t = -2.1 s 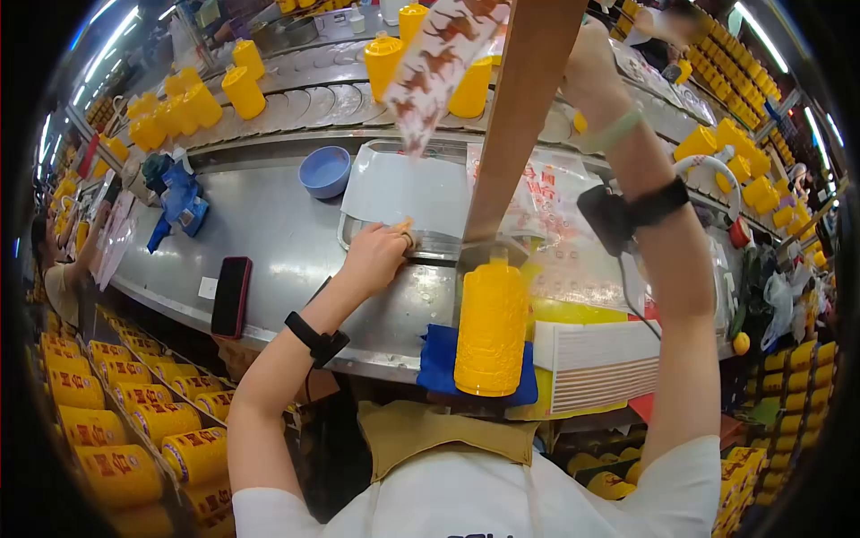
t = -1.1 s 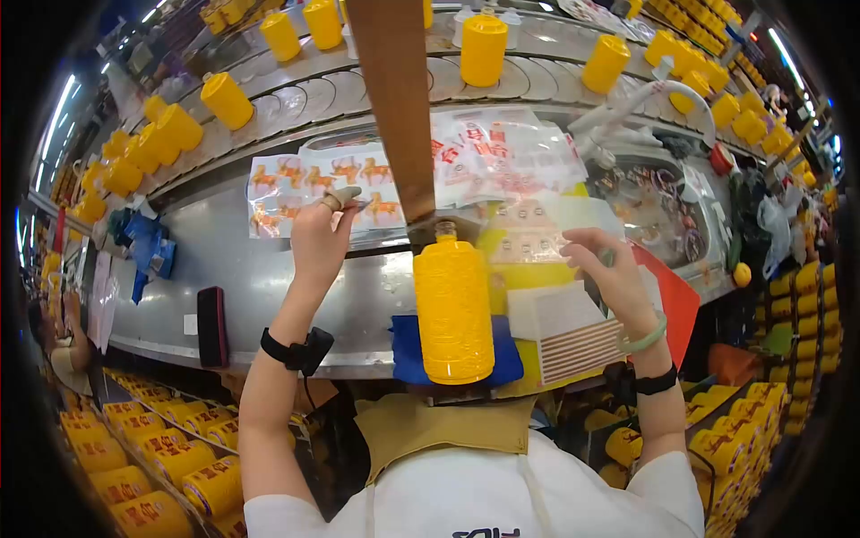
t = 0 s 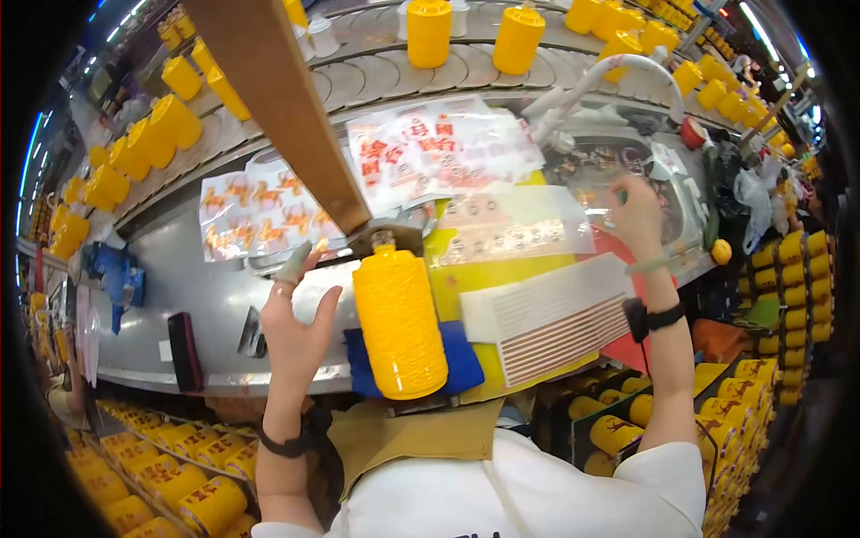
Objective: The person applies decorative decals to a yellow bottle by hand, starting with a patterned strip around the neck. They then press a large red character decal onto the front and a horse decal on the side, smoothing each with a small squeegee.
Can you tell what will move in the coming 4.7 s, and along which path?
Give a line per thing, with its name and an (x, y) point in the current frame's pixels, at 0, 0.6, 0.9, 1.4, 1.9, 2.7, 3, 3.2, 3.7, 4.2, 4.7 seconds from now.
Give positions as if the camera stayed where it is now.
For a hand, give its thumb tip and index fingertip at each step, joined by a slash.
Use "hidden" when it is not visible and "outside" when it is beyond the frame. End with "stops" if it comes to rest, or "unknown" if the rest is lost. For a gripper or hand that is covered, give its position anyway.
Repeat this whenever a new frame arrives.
yellow embossed bottle: (399, 321) (399, 323) (400, 323) (399, 324) (401, 322) (393, 320) (395, 315) (390, 313) (368, 321) (368, 321) (383, 311)
purple patterned decal strip: hidden hidden hidden hidden (622, 171) (452, 245) (422, 236) (402, 226) (367, 256) (362, 232) (398, 210)
small teal squeegee: hidden hidden hidden hidden hidden (517, 216) (487, 222) (466, 228) (456, 228) (446, 284) (439, 263)
left hand: (332, 293)/(306, 243) (354, 296)/(337, 250) (401, 329)/(349, 268) (414, 340)/(357, 279) (419, 335)/(373, 282) (418, 323)/(355, 272) (421, 324)/(359, 273) (424, 324)/(358, 267) (366, 263)/(339, 218) (355, 267)/(319, 223) (414, 317)/(358, 266)
right hand: (607, 196)/(615, 194) (573, 169)/(573, 164) (535, 186)/(531, 178) (611, 188)/(608, 182) (628, 170)/(633, 173) (469, 232)/(476, 222) (459, 222)/(446, 215) (454, 220)/(433, 224) (403, 248)/(392, 210) (420, 262)/(387, 245) (427, 203)/(420, 195)

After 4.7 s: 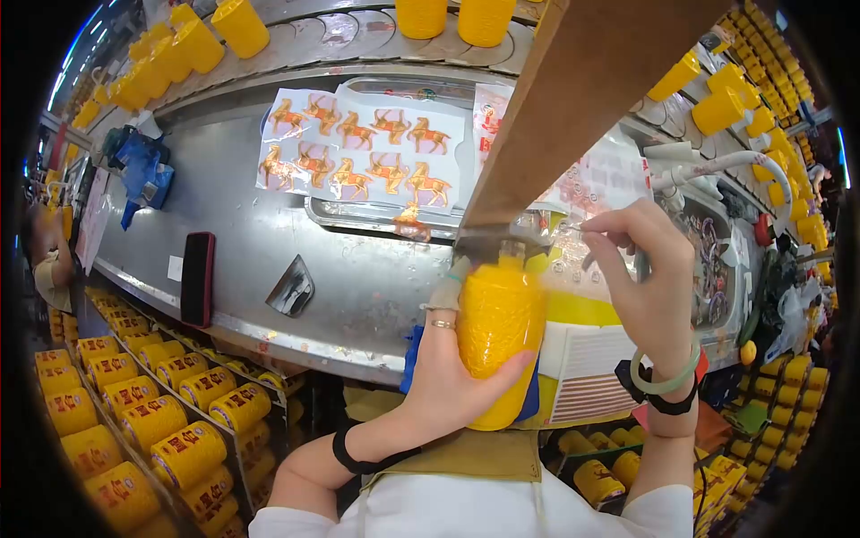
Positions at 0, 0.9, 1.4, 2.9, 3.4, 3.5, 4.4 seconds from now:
purple patterned decal strip: (562, 234) (510, 269) (517, 272) (512, 280) (521, 281) (517, 281) (515, 279)
small teal squeegee: (607, 328) (614, 283) (621, 273) (577, 327) (583, 323) (588, 318) (587, 332)
left hand: (526, 354)/(473, 270) (494, 299)/(484, 250) (518, 336)/(492, 269) (525, 339)/(486, 269) (525, 344)/(502, 279) (512, 348)/(488, 276) (535, 365)/(491, 269)
right hand: (596, 242)/(596, 232) (559, 261)/(541, 249) (581, 264)/(566, 257) (535, 306)/(536, 281) (545, 300)/(542, 282) stops

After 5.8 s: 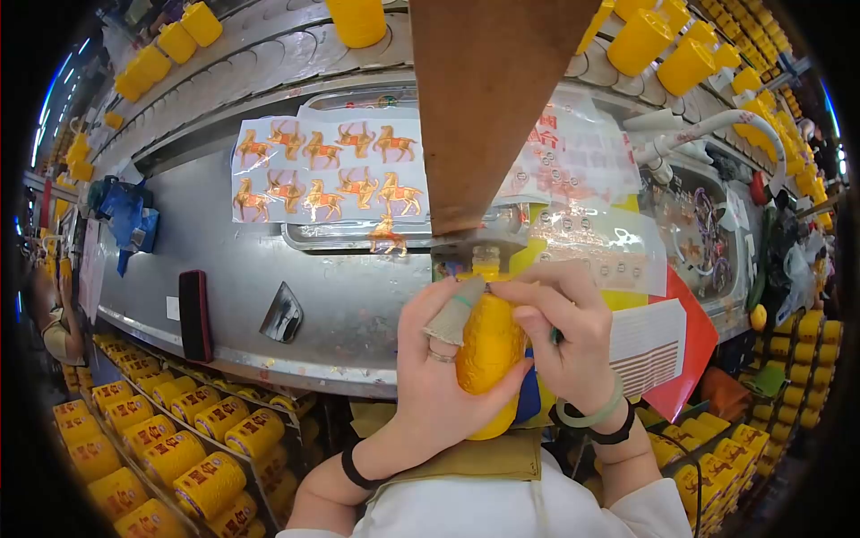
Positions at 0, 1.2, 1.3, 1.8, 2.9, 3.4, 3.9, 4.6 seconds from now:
small teal squeegee: (555, 336) (561, 338) (560, 338) (560, 334) (560, 335) (584, 327) (570, 331) (564, 369)
left hand: (515, 363)/(473, 285) (486, 362)/(460, 291) (486, 361)/(460, 291) (486, 361)/(465, 290) (486, 361)/(472, 290) (440, 316)/(470, 281) (377, 312)/(441, 280) (459, 313)/(449, 256)
right hand: (515, 309)/(504, 288) (522, 314)/(508, 287) (521, 313)/(508, 287) (523, 310)/(507, 285) (520, 311)/(504, 286) (552, 299)/(531, 270) (567, 328)/(549, 300) (547, 364)/(533, 335)

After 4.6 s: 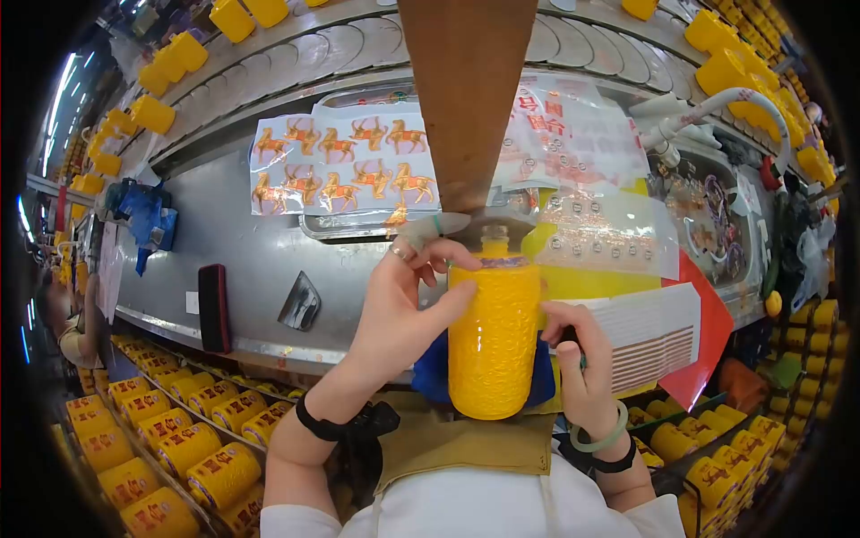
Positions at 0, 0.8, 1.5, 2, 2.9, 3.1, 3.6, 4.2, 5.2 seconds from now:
small teal squeegee: (575, 344) (562, 359) (533, 395) (574, 327) (531, 390) (535, 418) (549, 379) (565, 319) (533, 401)
left hand: (469, 288)/(458, 234) (474, 266)/(454, 211) (415, 237)/(463, 239) (442, 304)/(478, 258) (476, 271)/(508, 259) (448, 255)/(487, 257) (446, 264)/(489, 250) (448, 303)/(467, 264) (452, 262)/(468, 229)
right hand: (558, 339)/(543, 312) (542, 347)/(544, 303) (499, 395)/(530, 316) (519, 330)/(535, 263) (503, 387)/(536, 308) (526, 402)/(524, 339) (523, 402)/(536, 333) (509, 317)/(522, 266) (499, 399)/(537, 313)

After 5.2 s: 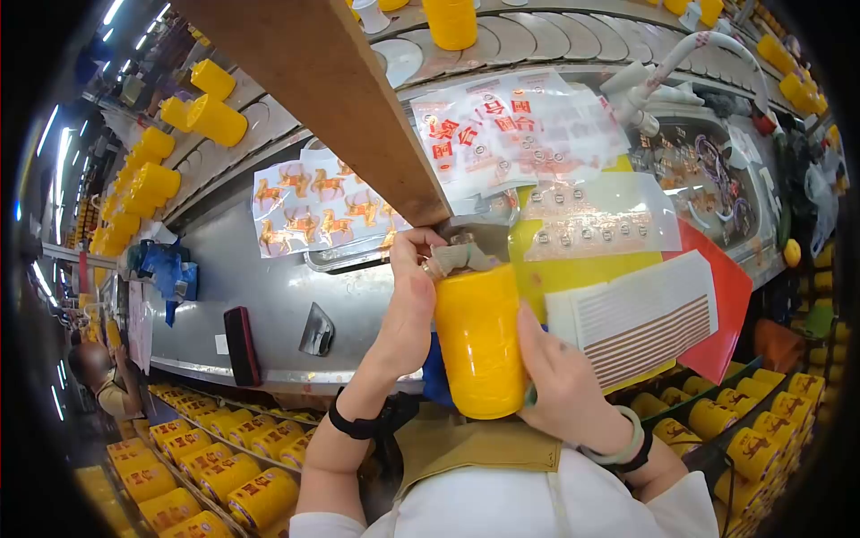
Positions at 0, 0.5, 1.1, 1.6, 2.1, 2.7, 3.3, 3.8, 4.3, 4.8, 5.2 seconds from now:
small teal squeegee: (531, 395) (526, 399) (523, 413) (521, 425) (524, 397) (522, 433) (559, 426) (651, 334) hidden hidden hidden
left hand: (414, 273)/(441, 241) (417, 273)/(470, 260) (389, 276)/(455, 265) (420, 275)/(450, 250) (424, 271)/(457, 243) (408, 277)/(464, 260) (428, 287)/(447, 250) (501, 412)/(440, 333) (494, 390)/(434, 333) (490, 392)/(439, 335) (500, 389)/(444, 332)
right hand: (501, 397)/(520, 309) (517, 388)/(508, 325) (513, 390)/(524, 308) (518, 402)/(504, 336) (524, 377)/(517, 320) (517, 403)/(512, 332) (525, 413)/(510, 371) (628, 333)/(638, 321) (627, 332)/(633, 322) (659, 323)/(657, 319) (642, 321)/(641, 322)

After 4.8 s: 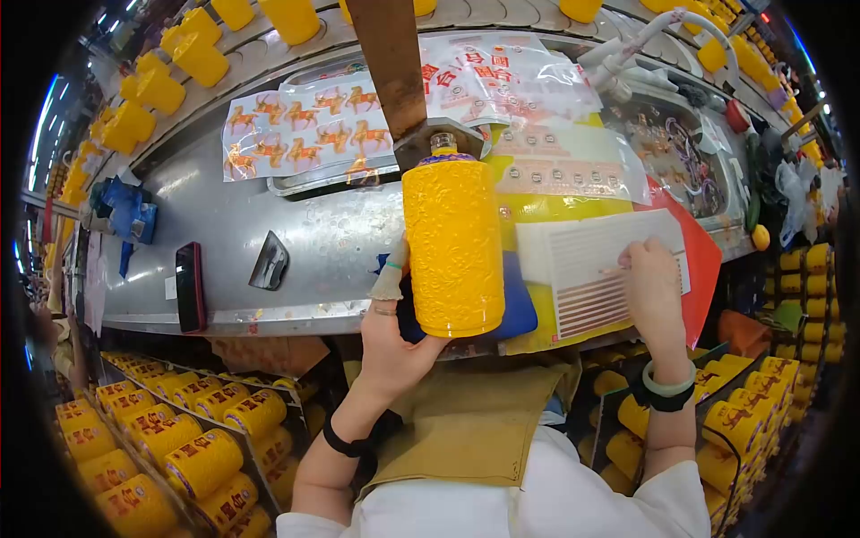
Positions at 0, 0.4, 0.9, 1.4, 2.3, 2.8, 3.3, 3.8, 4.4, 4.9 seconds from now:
thin gold decal strip: hidden (609, 273) (605, 274) (559, 278) (464, 330) (461, 330) (466, 329) (476, 325) stops
small teal squeegee: hidden hidden hidden (619, 293) (542, 333) (542, 331) (541, 332) (543, 332) (561, 321) (557, 323)
left hand: (458, 319)/(405, 242) (470, 316)/(411, 241) (469, 314)/(410, 240) (461, 318)/(413, 247) (449, 335)/(403, 254) (442, 332)/(399, 256) (453, 342)/(435, 317) (450, 335)/(464, 326) (442, 327)/(450, 324) (447, 324)/(437, 312)
right hand: (634, 265)/(632, 261) (618, 256)/(616, 259) (617, 271)/(621, 262) (582, 284)/(586, 280) (487, 329)/(503, 327) (487, 328)/(503, 325) (487, 328)/(502, 326) (488, 328)/(502, 326) (506, 322)/(517, 318) (505, 324)/(516, 320)

